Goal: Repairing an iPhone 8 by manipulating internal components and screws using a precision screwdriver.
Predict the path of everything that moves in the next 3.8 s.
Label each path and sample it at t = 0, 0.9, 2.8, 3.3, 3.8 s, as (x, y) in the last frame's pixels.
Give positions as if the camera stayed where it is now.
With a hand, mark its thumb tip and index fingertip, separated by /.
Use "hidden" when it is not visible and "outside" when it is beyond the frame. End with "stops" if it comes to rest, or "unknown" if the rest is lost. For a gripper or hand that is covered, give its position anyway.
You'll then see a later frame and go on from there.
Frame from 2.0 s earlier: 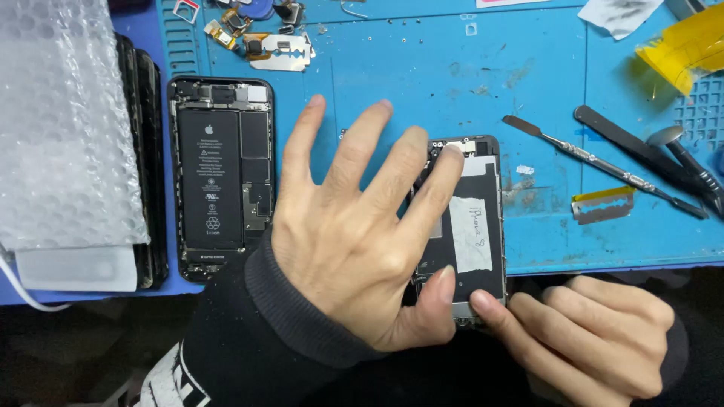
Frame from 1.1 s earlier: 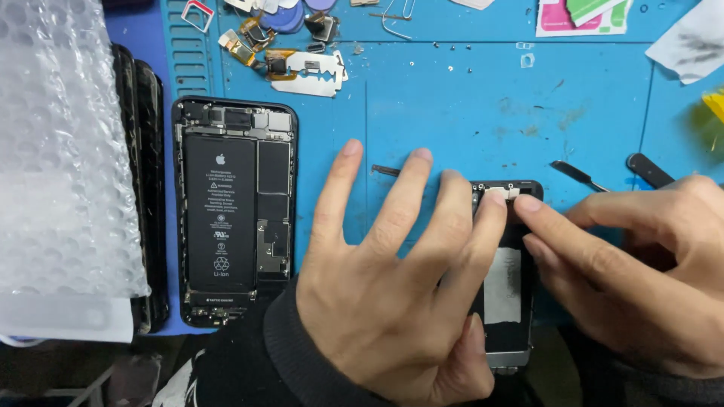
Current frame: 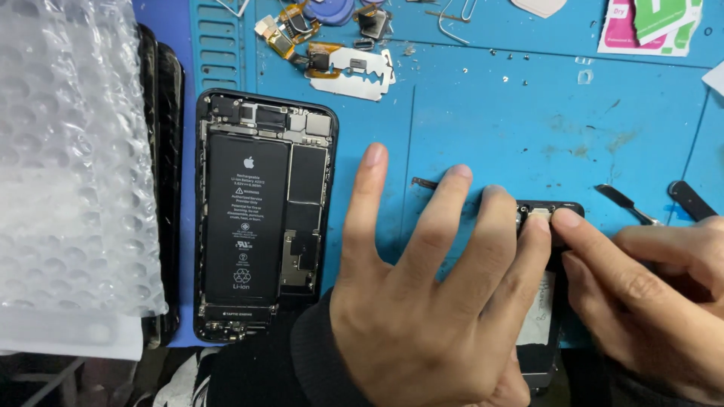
left hand: (534, 289)/(526, 210) (541, 295)/(526, 210) (523, 318)/(581, 223) (520, 318)/(579, 219) (522, 326)/(576, 222)

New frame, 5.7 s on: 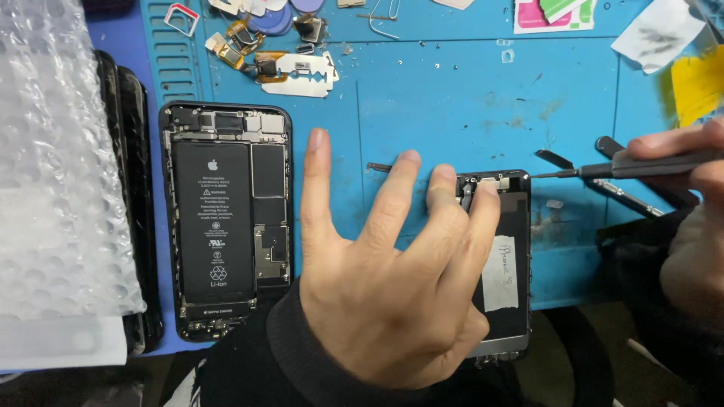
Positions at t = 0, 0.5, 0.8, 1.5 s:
precision screwdriver with silver cap: (645, 167) (620, 176) (618, 174) (559, 207)
tiny screw: (526, 176) (509, 183) (511, 181) hidden
right hand: outside/(665, 175) (658, 182)/(638, 167) (679, 171)/(645, 184) (529, 190)/(515, 166)

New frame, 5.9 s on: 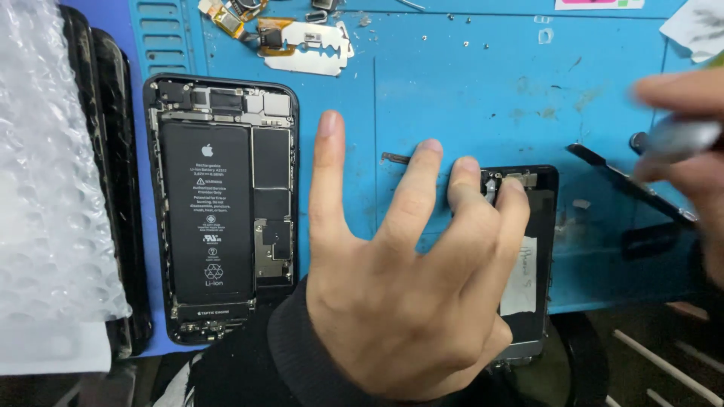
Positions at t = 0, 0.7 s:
precision screwdriver with silver cap: (677, 141) (570, 222)
right hand: (658, 150)/(644, 105) (556, 204)/(529, 164)

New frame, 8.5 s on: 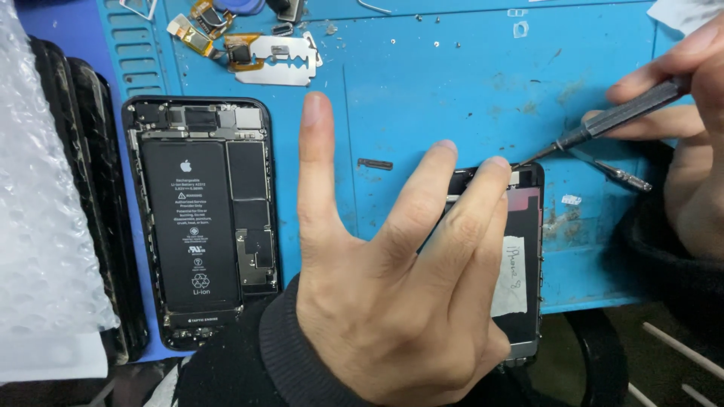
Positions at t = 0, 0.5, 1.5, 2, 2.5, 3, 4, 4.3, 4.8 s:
precision screwdriver with silver cap: hidden (633, 117) (629, 116) (634, 118) (631, 130) (635, 132) (638, 133) (635, 129) (643, 127)

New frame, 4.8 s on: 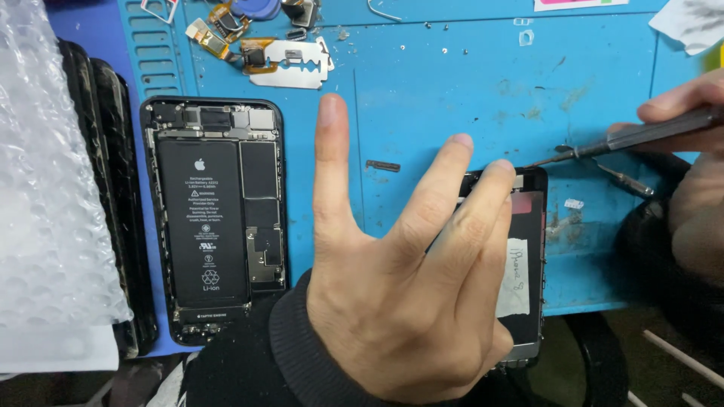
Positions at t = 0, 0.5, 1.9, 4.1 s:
precision screwdriver with silver cap: (647, 133) (639, 139) (635, 141) (639, 181)
left hand: (484, 280)/(488, 207) (488, 285)/(485, 204) (485, 281)/(490, 199) (478, 294)/(477, 205)
right hand: (699, 124)/(668, 119) outside/(679, 105) outside/(673, 113) (650, 191)/(653, 205)

